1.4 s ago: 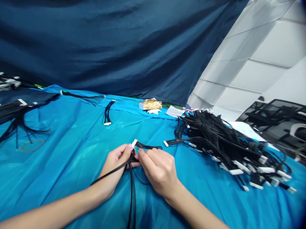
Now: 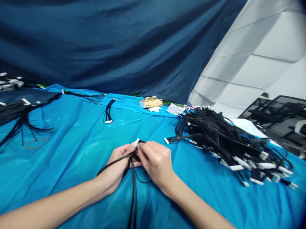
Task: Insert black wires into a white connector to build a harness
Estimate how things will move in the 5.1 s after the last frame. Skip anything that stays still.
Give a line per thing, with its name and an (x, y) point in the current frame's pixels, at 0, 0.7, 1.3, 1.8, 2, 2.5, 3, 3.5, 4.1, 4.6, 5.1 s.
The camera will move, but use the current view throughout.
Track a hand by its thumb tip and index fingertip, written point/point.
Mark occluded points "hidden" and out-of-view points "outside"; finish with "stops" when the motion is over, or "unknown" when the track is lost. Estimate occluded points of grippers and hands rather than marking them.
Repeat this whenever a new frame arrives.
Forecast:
right hand: (140, 148)/(139, 153) (141, 149)/(137, 150) (146, 148)/(140, 145) (146, 153)/(139, 147) (146, 154)/(139, 148) (145, 156)/(139, 150) (145, 159)/(138, 154) (145, 154)/(140, 148) (146, 152)/(142, 149) (149, 149)/(144, 147) (150, 150)/(143, 148)

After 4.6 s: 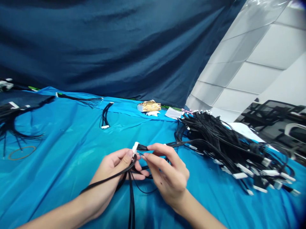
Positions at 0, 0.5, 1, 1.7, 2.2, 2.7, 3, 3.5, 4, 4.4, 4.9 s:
left hand: (136, 152)/(142, 159) (136, 153)/(142, 159) (137, 151)/(142, 162) (135, 150)/(136, 165) (134, 149)/(140, 158) (137, 153)/(141, 164) (137, 153)/(140, 167) (137, 153)/(139, 166) (136, 153)/(139, 160) (140, 154)/(141, 166) (139, 156)/(140, 171)
right hand: (149, 159)/(144, 157) (151, 160)/(143, 157) (147, 163)/(139, 159) (148, 163)/(140, 157) (150, 162)/(145, 157) (149, 163)/(145, 159) (148, 163)/(145, 160) (147, 162)/(144, 158) (147, 169)/(143, 158) (149, 172)/(141, 159) (148, 171)/(140, 165)

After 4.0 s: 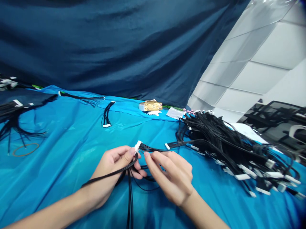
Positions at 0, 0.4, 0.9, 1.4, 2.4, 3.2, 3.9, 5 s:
black wire harness with white connector: (136, 157) (137, 158) (137, 160) (138, 159) (140, 162) (139, 161) (138, 159) (126, 147)
left hand: (138, 152)/(140, 159) (141, 153)/(143, 165) (141, 155)/(141, 170) (141, 153)/(141, 170) (142, 155)/(141, 170) (141, 155)/(140, 175) (140, 152)/(139, 173) (129, 143)/(132, 143)
right hand: (149, 168)/(144, 157) (151, 171)/(142, 158) (150, 170)/(142, 164) (151, 170)/(144, 157) (151, 172)/(144, 160) (151, 170)/(142, 157) (154, 168)/(147, 158) (160, 148)/(154, 146)

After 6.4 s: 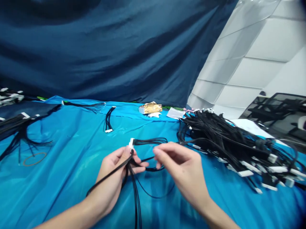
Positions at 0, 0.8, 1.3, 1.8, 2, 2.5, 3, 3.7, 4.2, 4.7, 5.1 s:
black wire harness with white connector: (131, 156) (140, 163) (143, 164) (141, 162) (142, 163) (143, 164) (141, 163) (141, 164) (140, 161) (127, 149) (127, 153)
left hand: (136, 151)/(138, 156) (143, 159)/(144, 172) (145, 159)/(147, 173) (145, 159)/(143, 173) (143, 159)/(143, 170) (143, 162)/(143, 175) (142, 159)/(143, 173) (143, 160)/(141, 178) (144, 160)/(143, 174) (129, 145)/(131, 144) (130, 146)/(132, 146)
right hand: (157, 150)/(155, 154) (151, 163)/(148, 172) (151, 163)/(148, 172) (151, 160)/(145, 168) (151, 162)/(145, 168) (150, 164)/(144, 170) (149, 160)/(144, 168) (148, 161)/(142, 166) (148, 159)/(140, 160) (141, 169)/(135, 165) (136, 172)/(131, 167)

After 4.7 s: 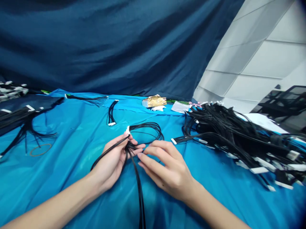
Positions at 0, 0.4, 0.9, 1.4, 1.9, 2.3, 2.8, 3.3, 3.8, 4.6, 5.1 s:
black wire harness with white connector: (129, 142) (130, 146) (132, 149) (132, 149) (137, 150) (137, 150) (138, 150) (141, 154) (130, 144) (130, 145) (132, 147)
left hand: (132, 138)/(133, 137) (133, 139)/(135, 139) (135, 143)/(136, 141) (138, 142)/(141, 147) (139, 143)/(143, 150) (138, 143)/(143, 152) (139, 145)/(144, 150) (143, 149)/(148, 155) (133, 139)/(136, 140) (132, 141)/(134, 139) (133, 142)/(136, 140)
right hand: (145, 162)/(138, 158) (139, 166)/(133, 161) (139, 165)/(134, 164) (186, 120)/(180, 115) (156, 149)/(153, 154) (157, 149)/(154, 155) (156, 149)/(153, 156) (152, 151)/(148, 156) (146, 167)/(137, 162) (141, 167)/(133, 164) (141, 167)/(135, 164)

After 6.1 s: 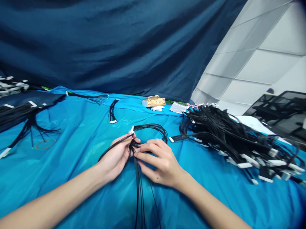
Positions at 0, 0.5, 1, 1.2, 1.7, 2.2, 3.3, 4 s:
black wire harness with white connector: (132, 142) (134, 143) (133, 140) (135, 141) (135, 141) (136, 141) (142, 147) (140, 145)
left hand: (135, 137)/(136, 136) (135, 138)/(137, 136) (136, 135)/(137, 138) (138, 135)/(140, 143) (137, 135)/(141, 143) (138, 136)/(141, 144) (144, 141)/(148, 147) (141, 139)/(145, 147)
right hand: (141, 162)/(135, 157) (142, 161)/(137, 158) (183, 120)/(178, 113) (173, 133)/(171, 121) (155, 144)/(151, 146) (155, 143)/(151, 149) (154, 144)/(150, 150) (156, 144)/(151, 146)

